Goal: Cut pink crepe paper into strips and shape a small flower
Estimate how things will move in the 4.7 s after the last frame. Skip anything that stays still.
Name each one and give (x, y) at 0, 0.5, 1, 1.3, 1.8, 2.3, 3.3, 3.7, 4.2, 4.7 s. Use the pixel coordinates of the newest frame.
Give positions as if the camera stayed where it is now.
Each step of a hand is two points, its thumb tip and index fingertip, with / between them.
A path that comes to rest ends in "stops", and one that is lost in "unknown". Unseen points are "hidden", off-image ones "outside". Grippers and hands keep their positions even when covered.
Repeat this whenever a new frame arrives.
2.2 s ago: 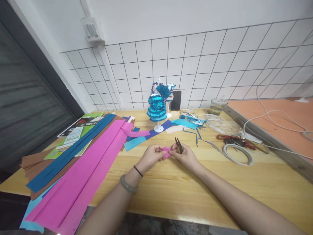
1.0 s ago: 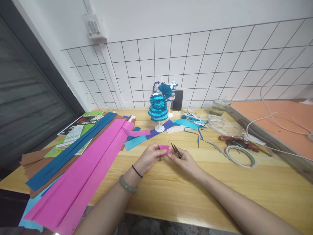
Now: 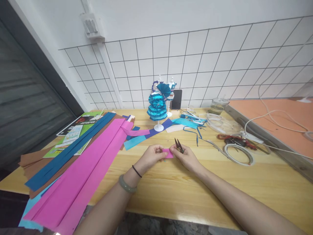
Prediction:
small pink crepe paper piece: (167, 153) (166, 150) (164, 149) (161, 145) (163, 146) (164, 146) (164, 147) stops
small dark thread snips: (179, 146) (178, 146) (176, 144) (169, 149) stops
left hand: (170, 154)/(167, 154) (170, 151)/(167, 153) (169, 152)/(168, 152) (165, 148)/(165, 147) (167, 150)/(168, 150) (168, 151)/(167, 150) (168, 152)/(168, 148) (168, 152)/(168, 148) (167, 149)/(167, 151) (168, 150)/(167, 151)
right hand: (170, 148)/(172, 152) (170, 148)/(171, 155) (173, 145)/(171, 151) (172, 148)/(169, 153) (170, 150)/(167, 156) stops

